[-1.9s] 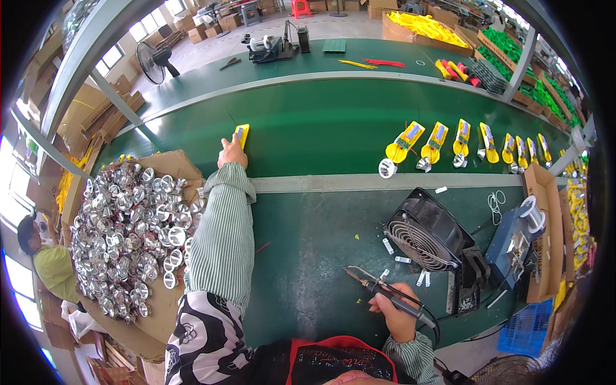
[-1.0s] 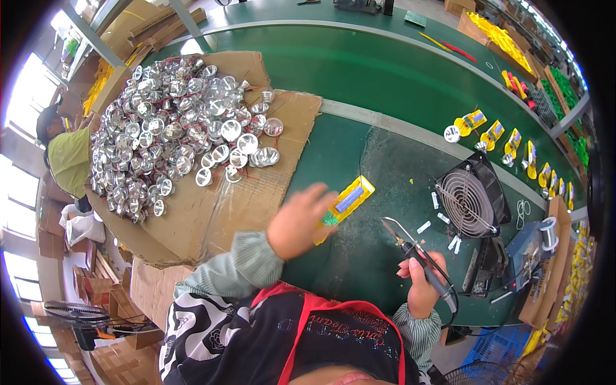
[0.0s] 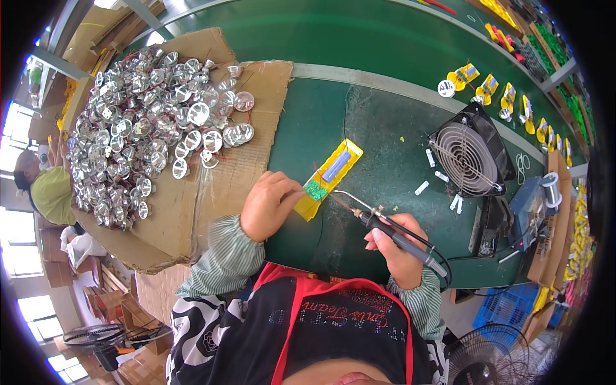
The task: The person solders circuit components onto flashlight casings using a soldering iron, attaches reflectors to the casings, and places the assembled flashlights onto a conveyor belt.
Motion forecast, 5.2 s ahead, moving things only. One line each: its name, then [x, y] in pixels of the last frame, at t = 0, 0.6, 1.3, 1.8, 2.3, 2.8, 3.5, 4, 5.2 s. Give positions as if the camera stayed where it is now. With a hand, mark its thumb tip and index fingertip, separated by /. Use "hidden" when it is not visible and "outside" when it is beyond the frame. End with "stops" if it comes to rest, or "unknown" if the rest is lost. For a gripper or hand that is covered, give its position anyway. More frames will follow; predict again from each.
soldering iron: [387, 231] [376, 229] [368, 227] [366, 223] [386, 233] [387, 233] [389, 234] [380, 227] [401, 228]
left hand: [299, 196]/[298, 192] [297, 196]/[293, 193] [303, 196]/[300, 193] [303, 195]/[300, 192] [298, 196]/[296, 194] [285, 202]/[288, 191] [296, 200]/[296, 197] [303, 201]/[302, 198] [301, 204]/[297, 201]
right hand: [375, 232]/[380, 222] [365, 232]/[369, 222] [354, 229]/[360, 218] [350, 224]/[355, 215] [362, 231]/[365, 217] [367, 233]/[369, 222] [375, 237]/[377, 227] [366, 228]/[370, 218] [388, 227]/[390, 220]

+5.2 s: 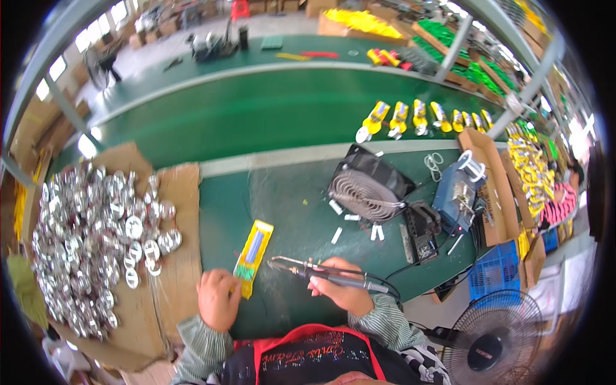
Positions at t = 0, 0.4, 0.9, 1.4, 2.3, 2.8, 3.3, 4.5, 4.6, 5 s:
soldering iron: [327, 276] [346, 267] [356, 272] [340, 273] [337, 276] [348, 279] [337, 289] [328, 288] [333, 286] [341, 280]
yellow flashlight casing: [251, 257] [251, 257] [257, 270] [261, 277] stops
silver reflector: hidden [227, 299] [286, 303] [305, 263] stops
left hand: [239, 285]/[234, 284] [223, 253]/[236, 237] [243, 272]/[248, 255] [254, 285]/[250, 274] [254, 280]/[254, 275] [262, 277]/[255, 273] [262, 284]/[258, 283] unknown
right hand: [314, 280]/[315, 274] [332, 270]/[333, 264] [343, 275]/[344, 269] [325, 277]/[324, 268] [324, 280]/[325, 271] [337, 283]/[340, 274] [327, 292]/[328, 283] [317, 291]/[319, 284] [324, 289]/[324, 281] [332, 283]/[334, 274]

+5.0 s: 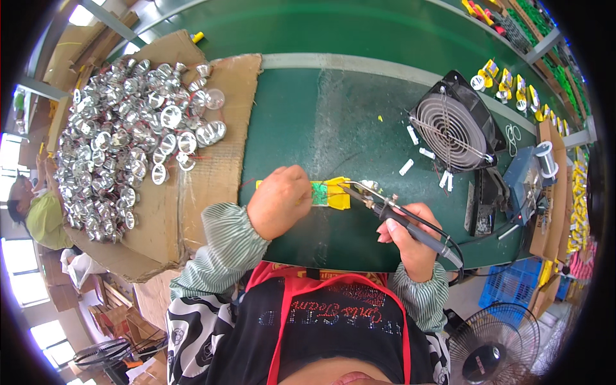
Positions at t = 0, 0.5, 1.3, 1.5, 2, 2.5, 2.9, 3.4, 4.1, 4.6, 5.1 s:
soldering iron: [399, 221] [410, 221] [415, 197] [415, 190] [408, 190] [412, 190] [418, 205] [410, 213] [385, 222] [353, 214] [348, 211]
yellow flashlight casing: [312, 193] [307, 194] [395, 19] [410, 29] stops
yellow flashlight casing: [197, 38] [197, 38] [197, 38] [197, 38] [201, 40] [310, 51] [334, 154] [301, 169] stops
silver reflector: [369, 188] [369, 188] [421, 18] [434, 21] stops
silver reflector: hidden hidden hidden hidden hidden hidden hidden [182, 99] [231, 191] hidden hidden
left hand: [307, 197]/[304, 196] [286, 200]/[286, 180] [386, 44]/[370, 39] [358, 22]/[351, 13] [198, 44]/[196, 40] [283, 76]/[297, 45] [325, 170]/[330, 136] [186, 102]/[181, 94] [238, 162]/[233, 160] [276, 189]/[273, 185] [276, 191]/[273, 188]
right hand: [389, 221]/[394, 212] [401, 219]/[406, 210] [405, 197]/[411, 193] [409, 192]/[416, 188] [396, 185]/[399, 181] [400, 190]/[404, 182] [409, 204]/[413, 197] [399, 214]/[404, 205] [375, 223]/[380, 211] [338, 214]/[342, 205] [333, 211]/[337, 202]

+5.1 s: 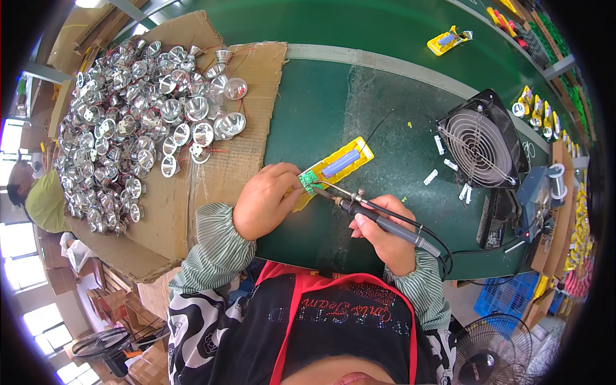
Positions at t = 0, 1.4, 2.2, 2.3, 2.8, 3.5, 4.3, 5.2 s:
soldering iron: [373, 218] [382, 225] [371, 218] [374, 218] [381, 225] [401, 229] [425, 233] [409, 230]
yellow flashlight casing: [330, 171] [330, 171] [330, 171] [330, 171] [330, 171] [329, 173] [333, 191] [333, 191]
left hand: [298, 192]/[295, 188] [294, 185]/[289, 181] [297, 188]/[291, 187] [297, 189]/[291, 187] [296, 189]/[291, 186] [310, 165]/[346, 177] [323, 191]/[322, 186] [325, 197]/[325, 192]
right hand: [358, 218]/[362, 208] [368, 228]/[373, 216] [356, 218]/[360, 208] [359, 219]/[364, 208] [368, 228]/[374, 216] unknown

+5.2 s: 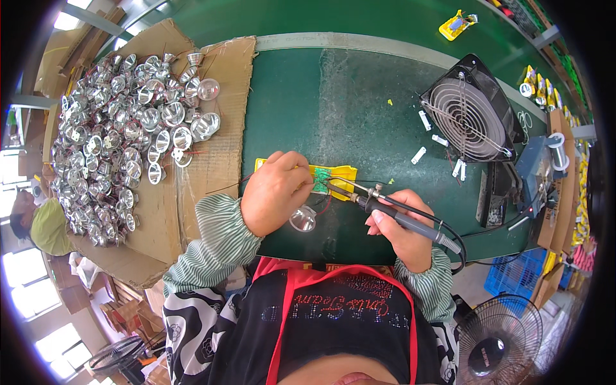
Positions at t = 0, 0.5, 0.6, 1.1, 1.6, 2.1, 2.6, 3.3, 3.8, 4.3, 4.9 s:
soldering iron: [397, 214] [387, 213] [392, 213] [408, 212] [421, 203] [438, 191] [430, 184] [428, 185] [435, 187] [437, 204] [435, 222]
yellow flashlight casing: [314, 179] [314, 179] [314, 179] [314, 179] [309, 162] [401, 0] [423, 11] stops
yellow flashlight casing: hidden hidden hidden hidden [173, 21] [173, 21] [173, 21] [169, 28] [274, 25] [313, 163] [310, 167]
silver reflector: [302, 218] [302, 218] [302, 218] [302, 218] [315, 211] [429, 16] [456, 16] stops
left hand: [307, 187]/[306, 182] [307, 186]/[306, 182] [306, 188]/[306, 182] [306, 186]/[307, 176] [272, 174]/[278, 145] [401, 25]/[380, 15] [201, 6]/[197, 9] [179, 31]/[169, 31] [284, 37]/[283, 13] [306, 157]/[302, 124] [211, 69]/[208, 69]

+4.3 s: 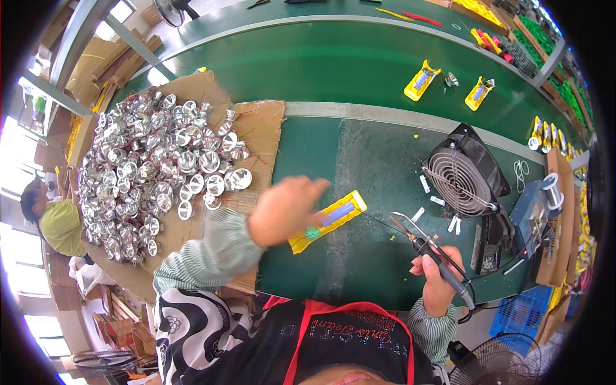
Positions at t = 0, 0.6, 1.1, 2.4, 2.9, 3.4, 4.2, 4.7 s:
soldering iron: [431, 255] [427, 271] [379, 275] [374, 264] [373, 268] [367, 262] [371, 264] [365, 265]
silver reflector: hidden [232, 117] hidden hidden [280, 231] hidden hidden hidden
left hand: [321, 214]/[320, 187] [246, 127]/[243, 126] [288, 226]/[286, 224] [304, 239]/[298, 238] [296, 232]/[293, 230] [298, 232]/[295, 231] [299, 234]/[294, 232] [298, 239]/[298, 232]
right hand: [426, 256]/[431, 249] [419, 272]/[427, 261] [364, 276]/[371, 265] [362, 266]/[366, 256] [362, 269]/[367, 259] [354, 262]/[359, 254] [361, 265]/[364, 256] [352, 267]/[355, 258]

